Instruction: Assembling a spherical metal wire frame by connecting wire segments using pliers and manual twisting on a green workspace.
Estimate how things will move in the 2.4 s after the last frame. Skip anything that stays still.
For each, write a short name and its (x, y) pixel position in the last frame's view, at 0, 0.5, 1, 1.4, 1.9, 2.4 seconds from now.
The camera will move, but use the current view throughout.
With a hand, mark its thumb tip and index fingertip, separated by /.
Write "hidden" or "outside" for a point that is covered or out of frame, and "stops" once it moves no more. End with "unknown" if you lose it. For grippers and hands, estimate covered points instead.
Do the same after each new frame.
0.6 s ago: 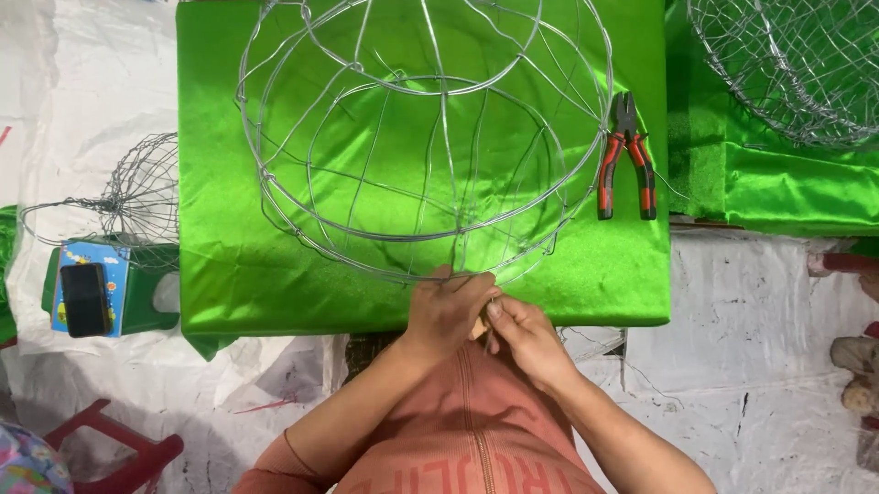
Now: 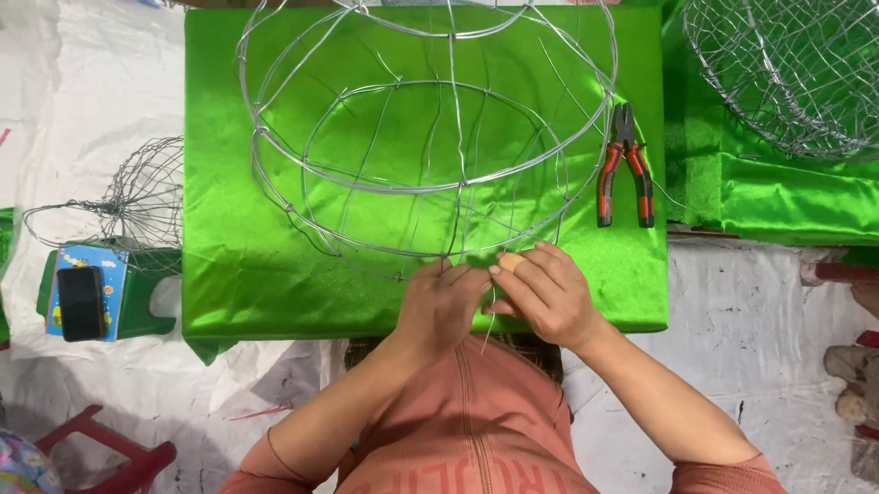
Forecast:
spherical wire frame: (429, 103) (428, 119) (432, 122) (442, 124) (437, 136) (443, 134)
left hand: (486, 283)/(485, 288) (484, 283)/(479, 279) (440, 381)/(471, 341) (201, 152)/(208, 128) outside outside
right hand: (486, 306)/(488, 270) (479, 274)/(491, 270) (493, 274)/(491, 254) (633, 185)/(631, 162) (478, 20)/outside (471, 28)/outside

